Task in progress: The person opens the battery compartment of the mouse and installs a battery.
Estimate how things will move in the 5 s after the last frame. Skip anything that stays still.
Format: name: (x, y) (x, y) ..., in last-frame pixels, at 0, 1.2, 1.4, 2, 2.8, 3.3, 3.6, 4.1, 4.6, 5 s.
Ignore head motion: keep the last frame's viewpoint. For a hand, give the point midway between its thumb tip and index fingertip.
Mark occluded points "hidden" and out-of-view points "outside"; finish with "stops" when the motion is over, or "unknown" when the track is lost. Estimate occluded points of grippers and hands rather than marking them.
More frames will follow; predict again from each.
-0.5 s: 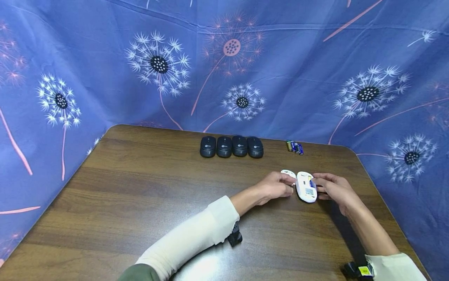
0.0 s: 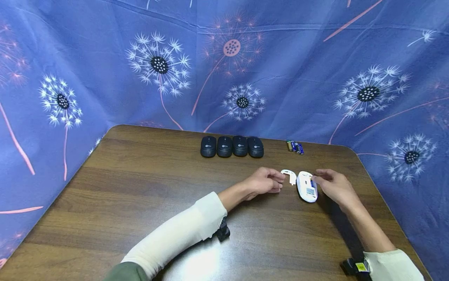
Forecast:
left hand: (288, 184) (260, 163) (256, 162) (245, 162) (230, 158) (223, 155) (219, 152) (214, 152) (212, 153) (211, 156)
right hand: (322, 174) (290, 162) (284, 162) (266, 163) (242, 162) (228, 159) (222, 158) (217, 159) stops

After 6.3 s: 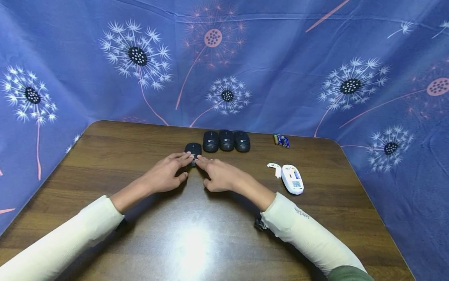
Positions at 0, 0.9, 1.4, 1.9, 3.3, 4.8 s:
black computer mouse: (192, 154) (192, 159) (192, 158) (193, 158) (204, 159) (208, 168)
left hand: (194, 165) (185, 158) (187, 161) (189, 161) (203, 156) (208, 159)
right hand: (202, 171) (202, 165) (202, 160) (202, 159) (212, 160) (215, 158)

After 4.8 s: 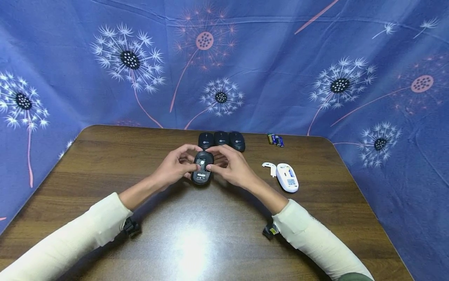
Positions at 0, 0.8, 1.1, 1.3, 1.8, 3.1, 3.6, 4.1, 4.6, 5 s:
black battery cover: (205, 155) (225, 150) (234, 158) (238, 164) (246, 170) stops
right hand: (210, 159) (229, 152) (239, 158) (244, 164) (253, 170) (270, 148) (275, 140) (275, 138) stops

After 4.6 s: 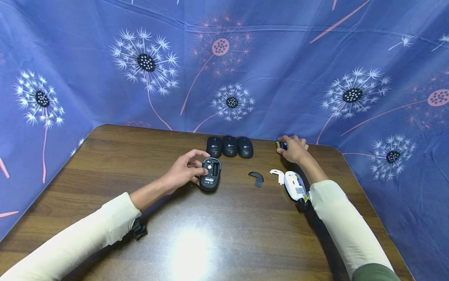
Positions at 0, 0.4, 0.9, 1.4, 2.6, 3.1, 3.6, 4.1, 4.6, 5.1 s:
black computer mouse: (210, 174) (211, 174) (210, 171) (211, 171) (213, 172) (215, 172) (218, 171) (221, 171) (223, 171) (226, 172)
green and gold battery: (279, 145) (277, 144) (275, 144) (272, 147) (256, 159) (246, 164) (238, 163) (235, 161) (232, 161) (233, 164)
left hand: (212, 165) (212, 165) (209, 162) (213, 161) (214, 161) (216, 162) (219, 162) (221, 162) (224, 162) (228, 163)
right hand: (283, 144) (282, 144) (280, 144) (277, 145) (262, 158) (251, 162) (243, 160) (239, 158) (236, 158) (235, 162)

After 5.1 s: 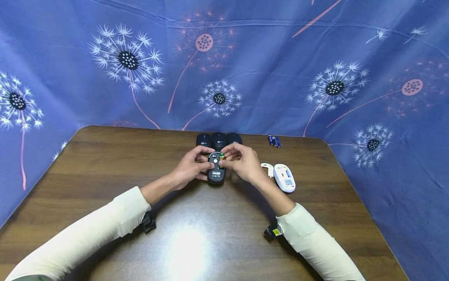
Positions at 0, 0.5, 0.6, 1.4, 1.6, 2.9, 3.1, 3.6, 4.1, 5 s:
black computer mouse: (216, 169) (220, 169) (220, 169) (218, 171) (218, 171) (221, 168) (224, 168) (238, 167) (250, 169) (279, 169)
green and gold battery: (222, 161) (225, 162) (225, 163) (223, 166) (223, 166) (225, 163) (228, 162) (242, 161) (253, 163) (281, 163)
left hand: (217, 159) (221, 160) (221, 160) (219, 161) (220, 162) (223, 159) (226, 161) (240, 160) (253, 162) (281, 163)
right hand: (224, 158) (229, 157) (230, 154) (226, 158) (226, 160) (229, 160) (232, 161) (246, 160) (258, 160) (288, 159)

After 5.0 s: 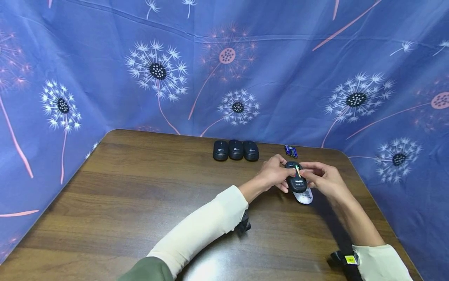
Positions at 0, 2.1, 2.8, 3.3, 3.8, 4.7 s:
black computer mouse: (295, 177) (328, 189) stops
green and gold battery: (298, 172) (329, 185) stops
right hand: (305, 169) (341, 184) (345, 178) (337, 170) (317, 162) (281, 157)

